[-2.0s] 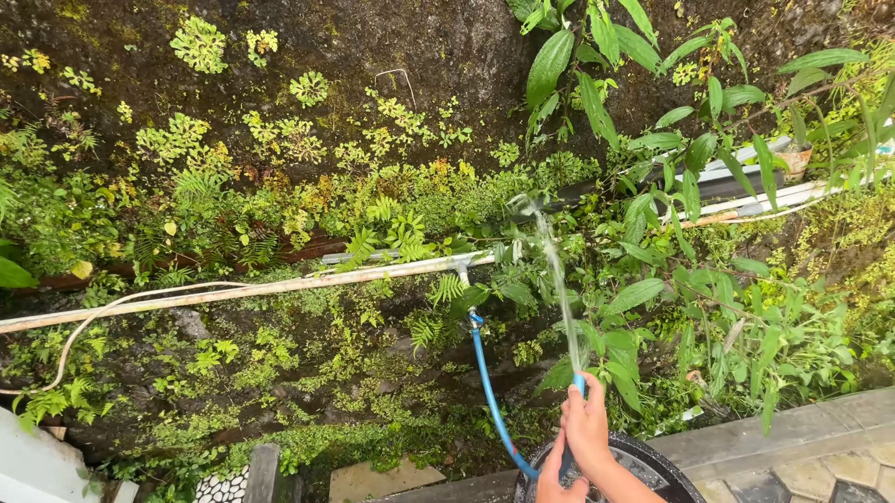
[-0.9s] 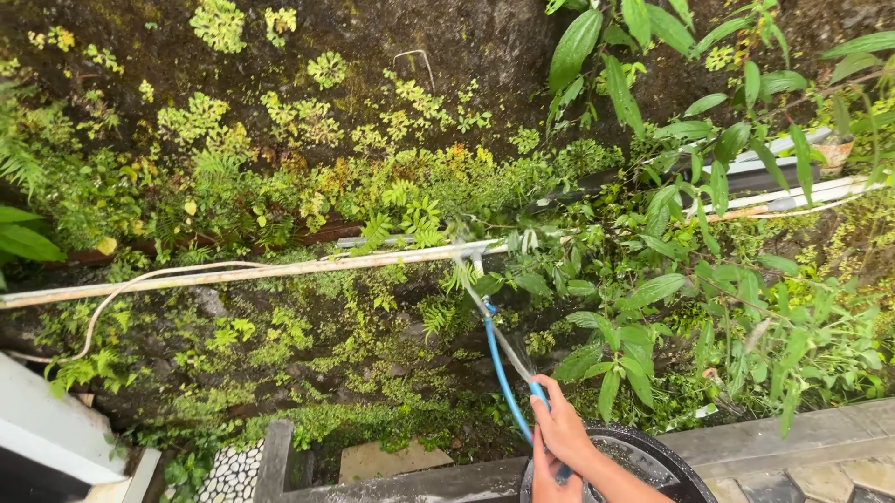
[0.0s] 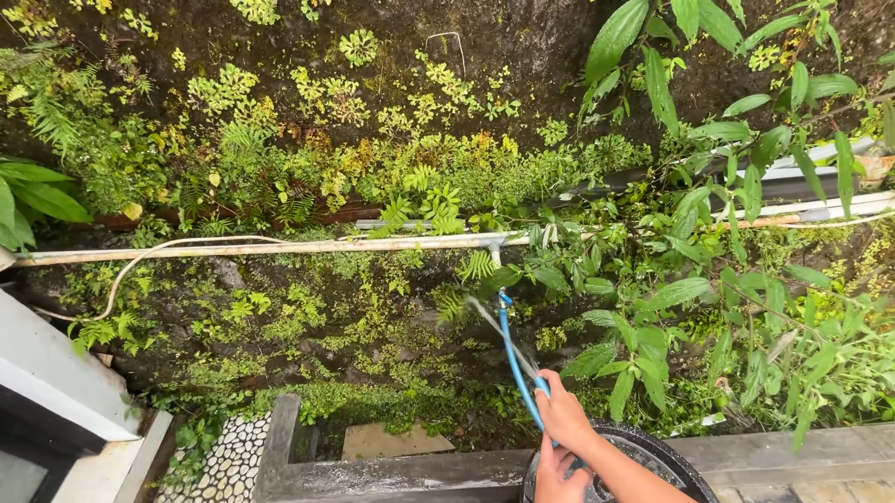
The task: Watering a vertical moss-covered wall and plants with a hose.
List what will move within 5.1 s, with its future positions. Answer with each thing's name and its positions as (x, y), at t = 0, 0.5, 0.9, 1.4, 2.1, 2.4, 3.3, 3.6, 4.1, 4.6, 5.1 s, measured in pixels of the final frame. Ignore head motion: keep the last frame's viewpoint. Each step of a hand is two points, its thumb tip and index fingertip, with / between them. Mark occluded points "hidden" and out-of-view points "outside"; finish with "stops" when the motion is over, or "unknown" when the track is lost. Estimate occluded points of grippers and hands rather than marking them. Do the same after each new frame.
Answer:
blue garden hose: (534, 411) (525, 390) (511, 398) (531, 407) (536, 415) (539, 414) (537, 419) (535, 418) (543, 415) (504, 400) (508, 435)
left hand: (586, 469)/(551, 417) (571, 462)/(530, 419) (563, 462)/(521, 422) (548, 448)/(506, 426) (540, 447)/(490, 424) (541, 446)/(495, 427) (537, 455)/(488, 435) (538, 453)/(493, 433) (550, 462)/(510, 431) (552, 473)/(508, 432) (546, 462)/(517, 427)
right hand: (538, 389)/(540, 372) (522, 395)/(522, 376) (508, 406)/(506, 388) (491, 422)/(488, 405) (476, 429)/(470, 412) (480, 436)/(473, 420) (474, 440)/(466, 424) (472, 437)/(466, 420) (488, 428)/(484, 411) (497, 406)/(495, 389) (518, 392)/(517, 381)

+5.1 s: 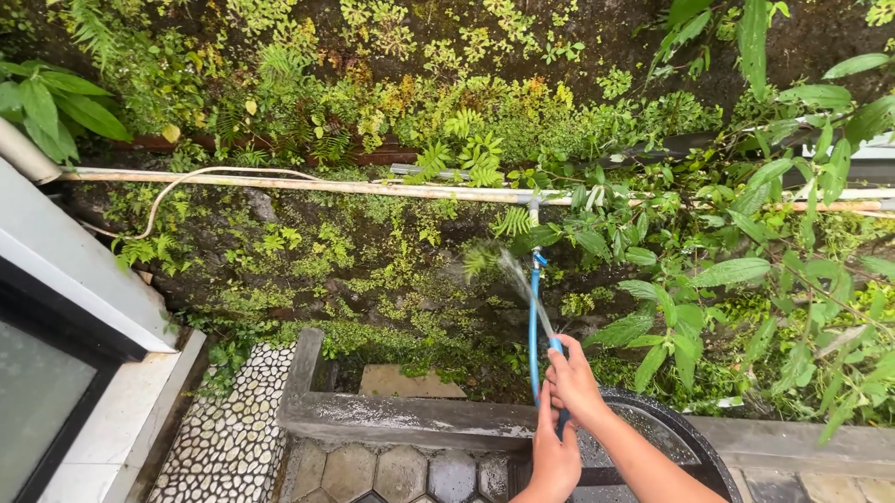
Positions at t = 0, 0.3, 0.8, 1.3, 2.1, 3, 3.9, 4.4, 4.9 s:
blue garden hose: (536, 391) (536, 384) (532, 370) (541, 360) (534, 368) (552, 367) (543, 362) (537, 397) (532, 400)
left hand: (572, 422)/(545, 385) (568, 424)/(541, 385) (561, 423)/(537, 391) (565, 422)/(540, 388) (564, 423)/(546, 397) (571, 422)/(560, 401) (567, 422)/(558, 406) (561, 415)/(569, 417) (554, 418)/(562, 418)
right hand: (551, 352)/(550, 340) (543, 358)/(545, 345) (522, 372)/(522, 355) (538, 366)/(538, 347) (527, 373)/(526, 356) (523, 378)/(522, 364) (539, 364)/(541, 349) stops

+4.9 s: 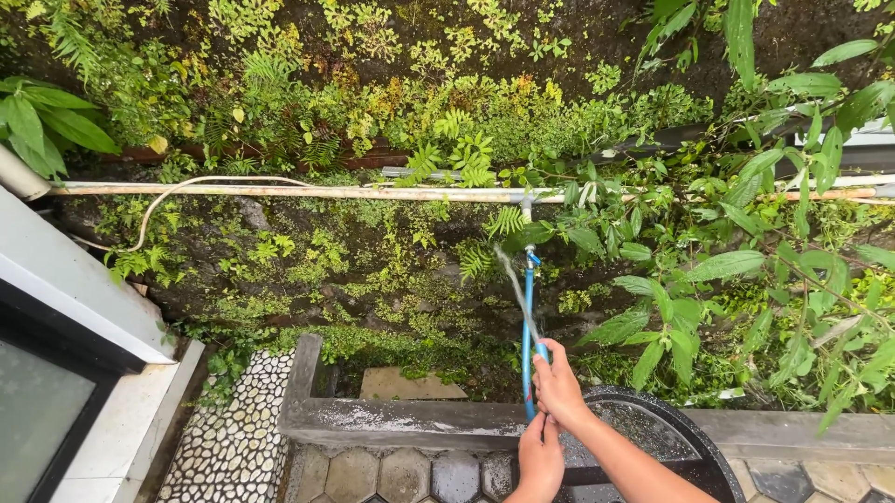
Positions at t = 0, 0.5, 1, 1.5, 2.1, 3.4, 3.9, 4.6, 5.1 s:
blue garden hose: (529, 398) (526, 366) (530, 358) (531, 401) (536, 396) (514, 424) (517, 419) (539, 407) (542, 407)
left hand: (551, 416)/(559, 415) (547, 422)/(553, 408) (547, 418)/(554, 409) (561, 417)/(563, 413) (558, 420)/(562, 414) (581, 437)/(574, 433) (580, 435)/(576, 427) (616, 432)/(609, 420) (614, 431)/(610, 417)
right hand: (535, 358)/(536, 346) (517, 370)/(516, 353) (524, 365)/(524, 348) (555, 358)/(559, 344) (540, 366)/(543, 350) (596, 383)/(595, 379) (607, 381)/(608, 374) (656, 381)/(660, 374) (652, 374)/(655, 367)

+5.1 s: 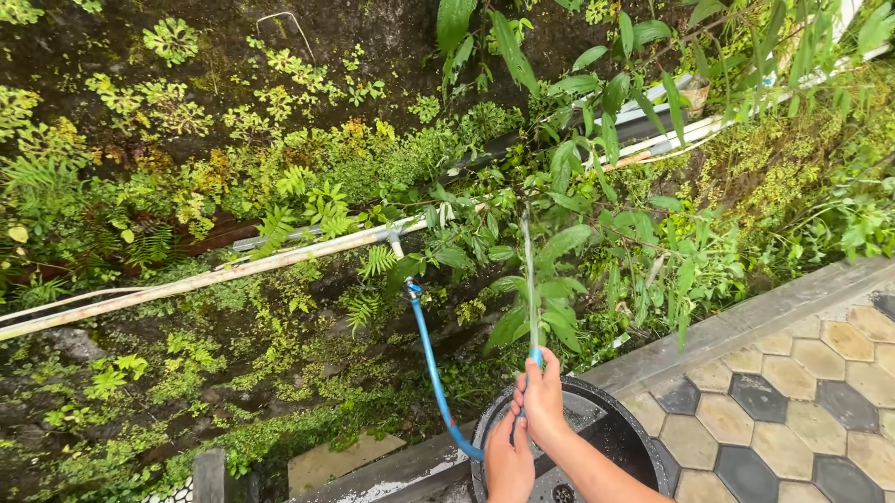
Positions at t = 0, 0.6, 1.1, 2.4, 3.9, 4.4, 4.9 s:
blue garden hose: (453, 429) (453, 419) (453, 417) (451, 411) (461, 403) (452, 394) (466, 414)
left hand: (520, 421)/(514, 409) (513, 415)/(507, 402) (520, 409)/(516, 395) (514, 403)/(511, 390) (611, 260)/(563, 204) (513, 381)/(482, 357) (545, 407)/(515, 384)
right hand: (530, 358)/(532, 350) (512, 352)/(514, 338) (530, 344)/(532, 336) (511, 342)/(513, 327) (472, 348)/(473, 329) (501, 346)/(505, 331) (542, 338)/(544, 329)

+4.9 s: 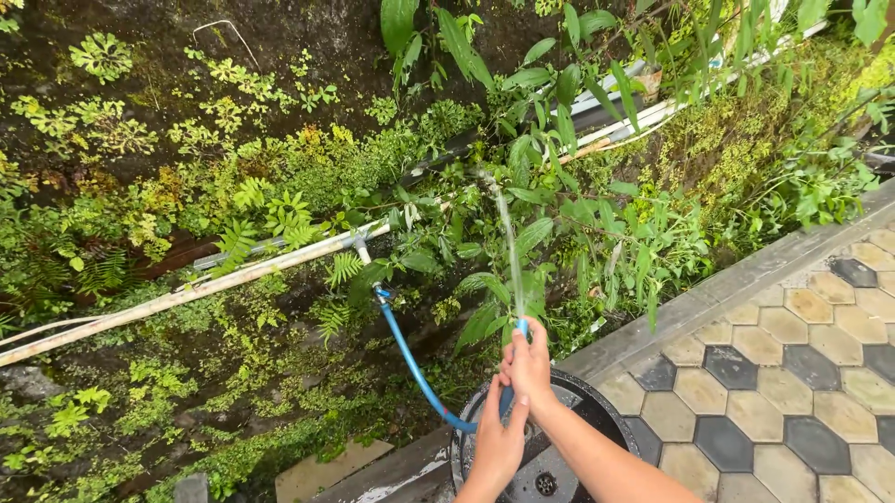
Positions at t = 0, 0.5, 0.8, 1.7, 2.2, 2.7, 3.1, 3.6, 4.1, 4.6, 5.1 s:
blue garden hose: (446, 414) (449, 395) (449, 390) (448, 375) (450, 379) (454, 373) (454, 369) (454, 367) (453, 367) (451, 373) (453, 378)
left hand: (523, 399)/(493, 379) (547, 386)/(505, 354) (551, 381)/(511, 350) (559, 366)/(522, 333) (563, 369)/(525, 336) (585, 372)/(550, 334) (583, 371)/(550, 335) (585, 371)/(551, 333) (589, 373)/(557, 334) (578, 376)/(546, 340) (573, 378)/(538, 345)
right hand: (516, 330)/(518, 321) (533, 306)/(536, 294) (540, 303)/(544, 290) (551, 286)/(556, 272) (558, 293)/(563, 282) (595, 297)/(601, 287) (592, 296)/(599, 285) (596, 297)/(604, 285) (604, 300)/(609, 291) (587, 305)/(594, 295) (578, 309)/(583, 298)

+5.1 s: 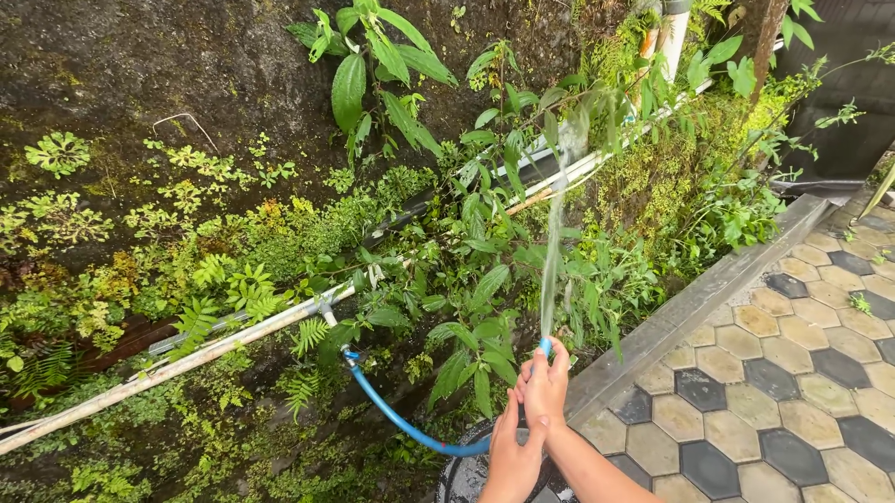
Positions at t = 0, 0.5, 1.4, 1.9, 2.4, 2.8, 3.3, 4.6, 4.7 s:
blue garden hose: (427, 440) (432, 453) (425, 450) (421, 460) (428, 455) (428, 462) (423, 453) (379, 424) (376, 427)
left hand: (544, 421)/(508, 393) (538, 427)/(500, 406) (512, 427)/(475, 410) (511, 434)/(473, 423) (497, 440)/(453, 426) (503, 440)/(463, 422) (495, 441)/(451, 423) (436, 461)/(387, 448) (435, 461)/(386, 448)
right hand: (538, 351)/(541, 340) (522, 356)/(522, 346) (475, 361)/(476, 343) (475, 372)/(476, 359) (445, 392)/(441, 374) (459, 385)/(459, 369) (445, 391)/(442, 374) (372, 437)/(360, 416) (371, 438)/(359, 418)

